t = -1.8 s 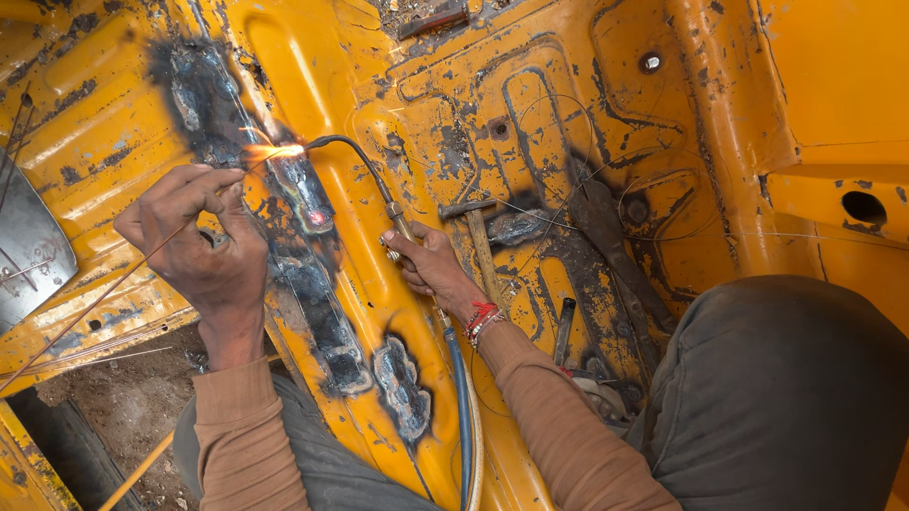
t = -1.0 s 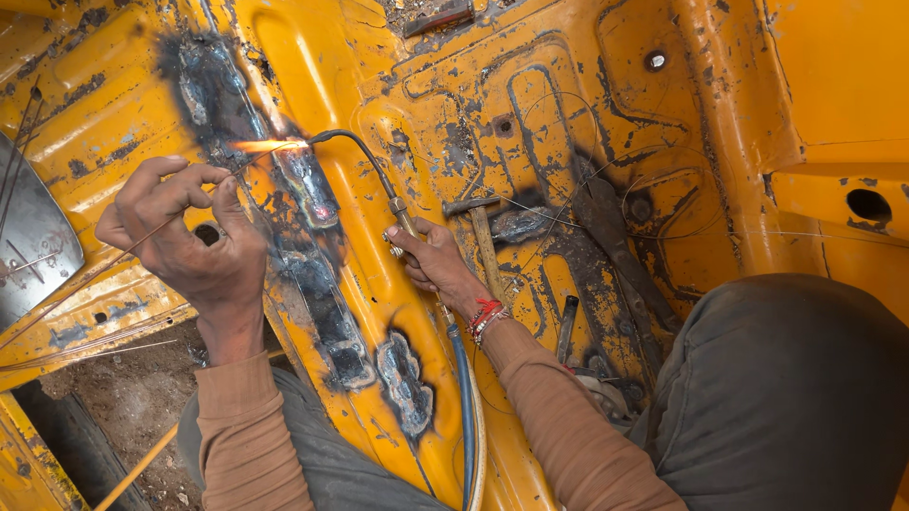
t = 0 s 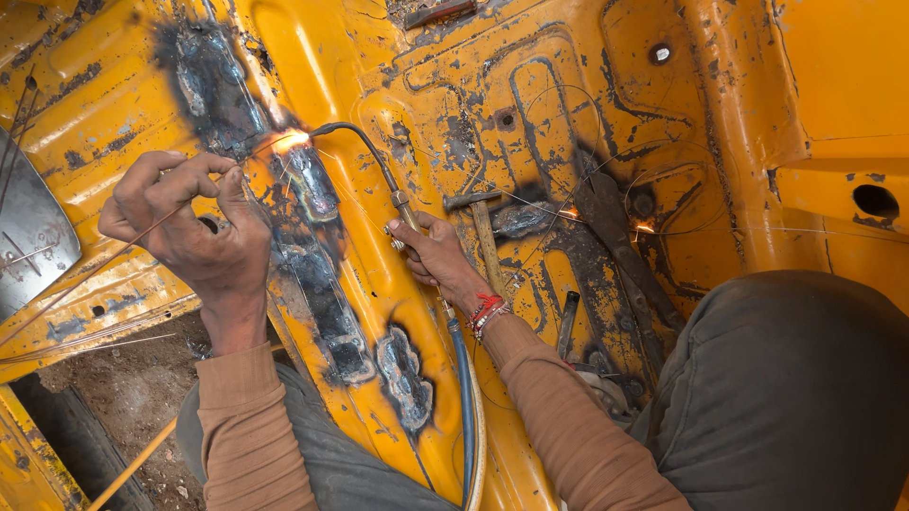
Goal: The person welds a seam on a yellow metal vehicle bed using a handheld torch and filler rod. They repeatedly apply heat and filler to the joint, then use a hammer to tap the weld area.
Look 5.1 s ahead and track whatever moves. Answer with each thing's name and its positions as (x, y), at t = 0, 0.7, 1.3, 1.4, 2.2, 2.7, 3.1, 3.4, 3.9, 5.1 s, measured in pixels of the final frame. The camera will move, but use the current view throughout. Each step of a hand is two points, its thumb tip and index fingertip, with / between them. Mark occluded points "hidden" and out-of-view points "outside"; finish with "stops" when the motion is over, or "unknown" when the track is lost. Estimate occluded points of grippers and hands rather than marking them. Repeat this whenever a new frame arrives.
thin copper-colored filler rod: (131, 244) (141, 243) (132, 264) (128, 264) (133, 261) (136, 255) (139, 253) (144, 252) (147, 260) (154, 256)
left hand: (232, 170)/(216, 180) (239, 173)/(230, 177) (244, 171)/(234, 173) (244, 169)/(234, 174) (243, 168)/(236, 175) (245, 166)/(240, 173) (246, 169)/(242, 173) (251, 169)/(246, 173) (257, 165)/(250, 170) (266, 164)/(261, 172)

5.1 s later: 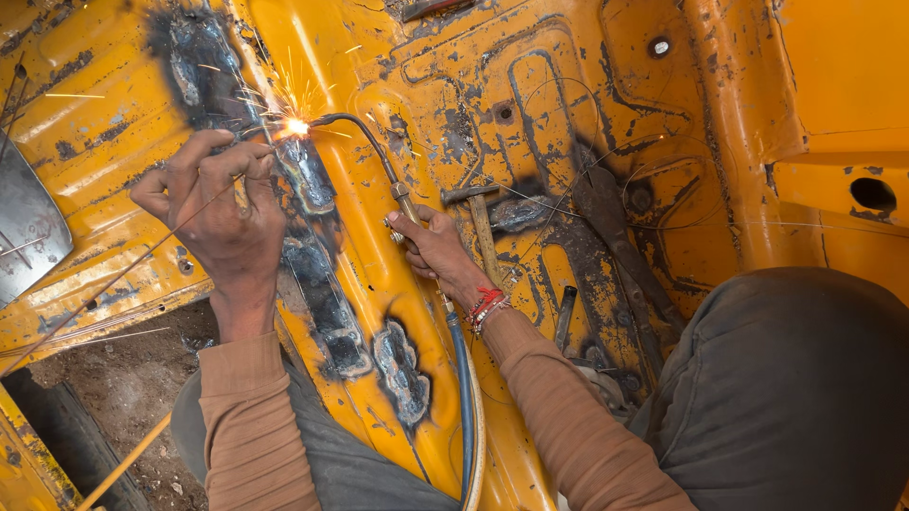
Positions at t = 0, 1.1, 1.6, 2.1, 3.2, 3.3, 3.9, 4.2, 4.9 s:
thin copper-colored filler rod: (146, 253) (146, 253) (148, 249) (150, 256) (136, 234) (134, 248) (139, 261) (145, 248) (165, 236)
left hand: (260, 157)/(255, 165) (259, 156)/(256, 163) (256, 160)/(256, 160) (261, 156)/(256, 163) (232, 157)/(212, 185) (223, 162)/(212, 183) (237, 167)/(217, 182) (242, 175)/(226, 176) (247, 177)/(241, 172)

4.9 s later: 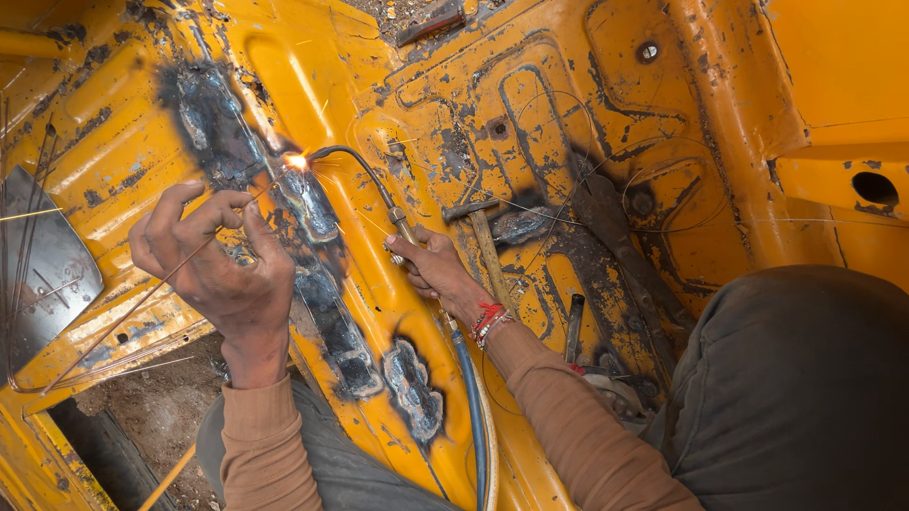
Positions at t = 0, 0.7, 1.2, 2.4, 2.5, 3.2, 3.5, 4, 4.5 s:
thin copper-colored filler rod: (166, 280) (177, 277) (182, 278) (190, 264) (191, 264) (199, 265) stops
left hand: (242, 216)/(233, 214) (244, 218)/(240, 212) (248, 208)/(243, 211) (250, 213)/(248, 209) (252, 215)/(250, 211) (258, 205)/(250, 208) (261, 200)/(254, 209) (256, 204)/(250, 209) (255, 207)/(253, 209)

